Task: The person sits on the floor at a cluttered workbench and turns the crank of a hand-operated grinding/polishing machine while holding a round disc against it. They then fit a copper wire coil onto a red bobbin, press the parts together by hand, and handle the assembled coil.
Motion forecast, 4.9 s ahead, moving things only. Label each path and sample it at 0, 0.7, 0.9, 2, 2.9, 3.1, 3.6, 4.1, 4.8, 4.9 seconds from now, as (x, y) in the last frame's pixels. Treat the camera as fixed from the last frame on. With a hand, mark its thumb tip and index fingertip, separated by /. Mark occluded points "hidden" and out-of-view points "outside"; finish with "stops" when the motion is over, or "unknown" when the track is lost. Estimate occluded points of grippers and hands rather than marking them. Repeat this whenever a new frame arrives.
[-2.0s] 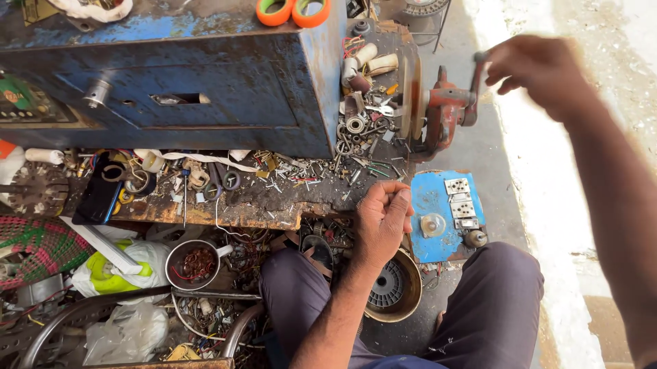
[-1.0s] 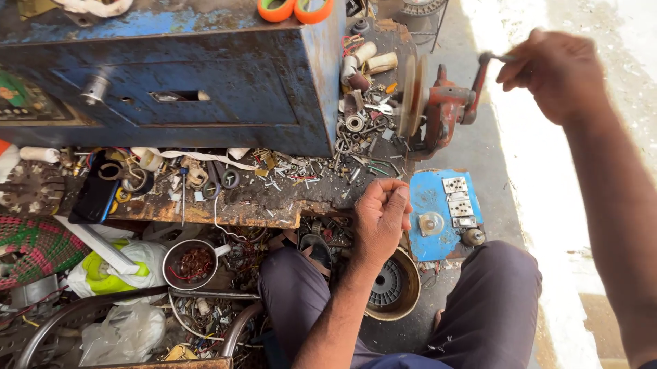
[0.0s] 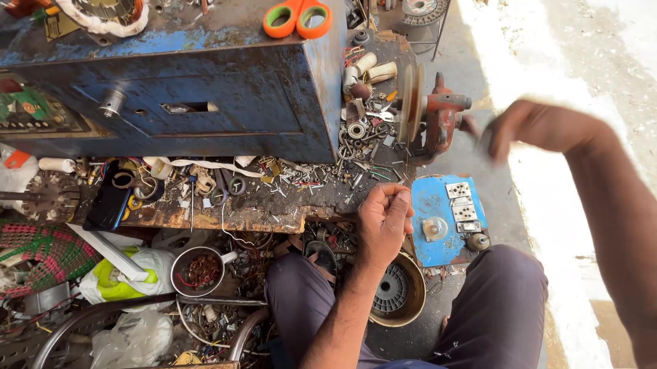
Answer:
red winder crank handle: (474, 131) (463, 104) (472, 134) (462, 113) (476, 131) (461, 128) (467, 128) (469, 125) (477, 132) (468, 147)
right hand: (499, 138)/(498, 152) (482, 103)/(474, 109) (499, 136)/(494, 146) (478, 107)/(470, 114) (498, 134)/(488, 141) (473, 144)/(465, 142) (474, 142)/(468, 143) (477, 125)/(476, 131) (509, 129)/(499, 140) (481, 168)/(475, 167)

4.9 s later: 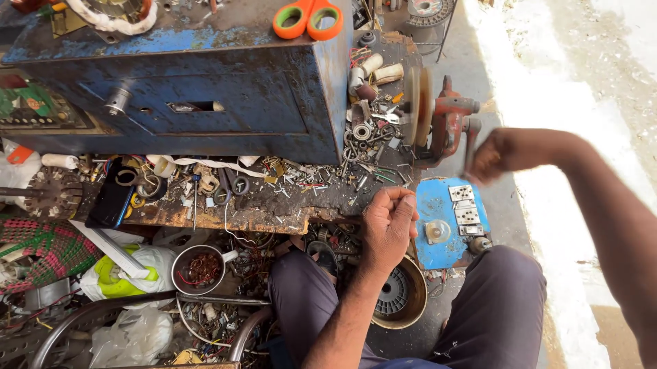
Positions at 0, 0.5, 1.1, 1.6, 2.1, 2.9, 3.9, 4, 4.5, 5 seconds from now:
red winder crank handle: (470, 147) (467, 141) (473, 100) (479, 99) (480, 111) (468, 115) (465, 100) (474, 94) (477, 93) (470, 92)
right hand: (483, 168)/(476, 166) (481, 157)/(477, 157) (497, 83)/(488, 86) (513, 79)/(501, 88) (525, 77)/(514, 81) (497, 100)/(485, 104) (492, 89)/(482, 87) (512, 80)/(502, 76) (512, 60)/(498, 68) (505, 64)/(493, 76)

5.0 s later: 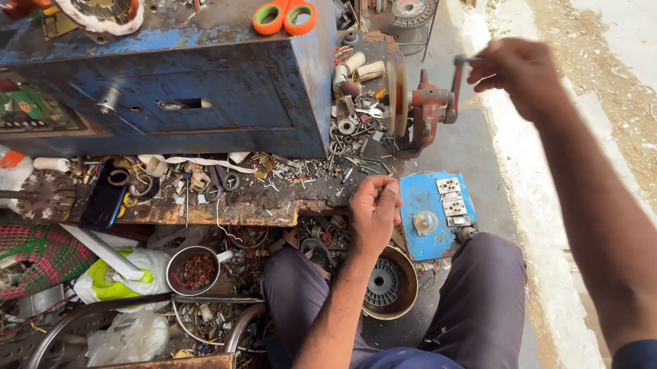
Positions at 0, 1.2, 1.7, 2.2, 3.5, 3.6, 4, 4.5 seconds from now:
red winder crank handle: (455, 90) (451, 140) (450, 136) (453, 139) (446, 142) stops
left hand: (393, 186)/(396, 186) (396, 185)/(399, 186) (397, 184)/(399, 185) (398, 187)/(400, 188) (400, 191)/(402, 191) (400, 197)/(403, 197) (408, 205)/(408, 199) (390, 98)/(389, 96)
right hand: (486, 63)/(476, 74) (467, 160)/(472, 160) (467, 151)/(461, 154) (471, 158)/(464, 158) (415, 137)/(409, 55) (404, 145)/(389, 61) (395, 138)/(388, 59) (397, 137)/(392, 58)

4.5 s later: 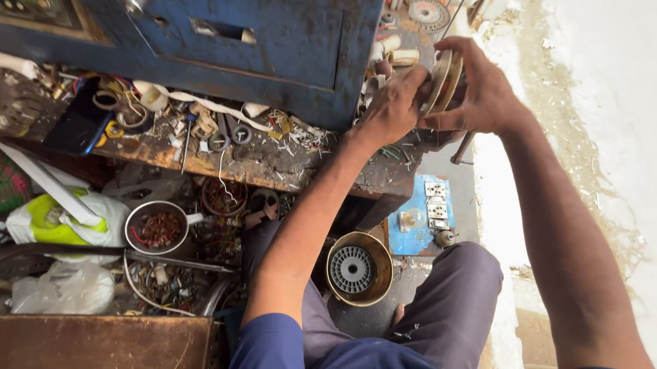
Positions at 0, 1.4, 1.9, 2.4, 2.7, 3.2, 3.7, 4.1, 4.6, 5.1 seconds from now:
round beige disc: (437, 82) (431, 82) (428, 84) (435, 80) (431, 81) (424, 83) (423, 84) (420, 83) (415, 84) (426, 82)
round beige disc: (451, 84) (448, 81) (446, 82) (451, 80) (448, 82) (444, 83) stops
small metal nut: hidden hidden (425, 86) (423, 86) (421, 85) (419, 85) (419, 85) (427, 81) (409, 86) (411, 85)
left hand: (421, 89)/(422, 86) (426, 79)/(429, 76) (413, 75)/(418, 65) (428, 80)/(425, 75) (428, 77)/(425, 77) (416, 80)/(412, 82) (429, 84)/(428, 81) (426, 79)/(425, 79) (405, 63)/(419, 66) (424, 80)/(420, 81)
right hand: (426, 128)/(443, 46) (424, 127)/(435, 46) (425, 124)/(435, 44) (424, 126)/(437, 45) (420, 127)/(436, 52) (420, 129)/(432, 49) (418, 129)/(430, 52) (416, 127)/(428, 45) (412, 125)/(426, 45) (416, 125)/(433, 54)

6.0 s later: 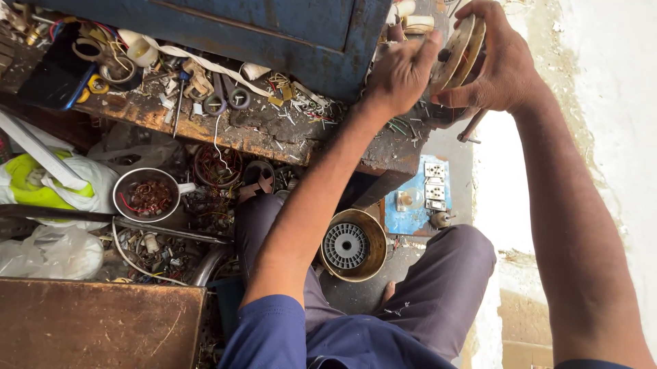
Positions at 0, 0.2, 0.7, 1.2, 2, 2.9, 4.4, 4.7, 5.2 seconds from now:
round beige disc: (452, 54) (449, 56) (452, 56) (451, 51) (437, 36) (435, 129) (411, 119) stops
round beige disc: (470, 54) (468, 56) (470, 57) (469, 53) (467, 43) (455, 181) (453, 174) (447, 171) (390, 148)
copper wire coil on red bobbin: hidden hidden hidden hidden hidden (446, 168) (434, 165) (421, 152) (386, 118)
left hand: (435, 34)/(429, 55) (444, 27)/(429, 56) (436, 51)/(432, 51) (419, 87)/(413, 85) (404, 102)/(419, 62) (450, 178)/(423, 69) (441, 179)/(435, 126) (423, 168)/(405, 107) (376, 130)/(375, 72)
right hand: (441, 103)/(462, 19) (439, 103)/(462, 23) (436, 103)/(462, 19) (437, 98)/(463, 18) (416, 99)/outside (397, 186)/(495, 160) (395, 174)/(491, 163) (386, 171)/(495, 160) (380, 146)/(422, 101)

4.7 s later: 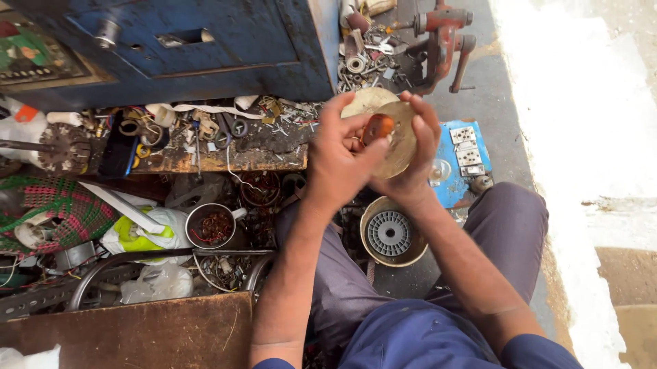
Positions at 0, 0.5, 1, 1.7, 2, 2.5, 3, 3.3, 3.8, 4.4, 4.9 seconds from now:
round beige disc: (397, 140) (368, 133) (388, 153) (372, 166) (377, 130) hidden hidden hidden hidden hidden hidden
copper wire coil on red bobbin: (378, 130) (314, 115) (373, 122) (324, 136) (315, 165) (293, 168) (375, 209) (392, 198) (417, 182) (409, 188) (397, 209)
left hand: (383, 143)/(352, 96) (299, 129)/(300, 82) (379, 134)/(356, 98) (335, 146)/(282, 111) (327, 178)/(269, 145) (302, 189)/(252, 147) (379, 223)/(349, 177) (401, 215)/(402, 194) (391, 216)/(352, 176) (389, 215)/(352, 189) (377, 194)/(369, 160)
right hand: (352, 156)/(426, 118) (358, 134)/(382, 81) (418, 188)/(402, 115) (359, 197)/(368, 127) (366, 152)/(371, 118) (401, 140)/(404, 130) (456, 192)/(454, 179) (417, 207)/(415, 187) (433, 193)/(426, 179) (419, 192)/(421, 174) (422, 203)/(413, 184)

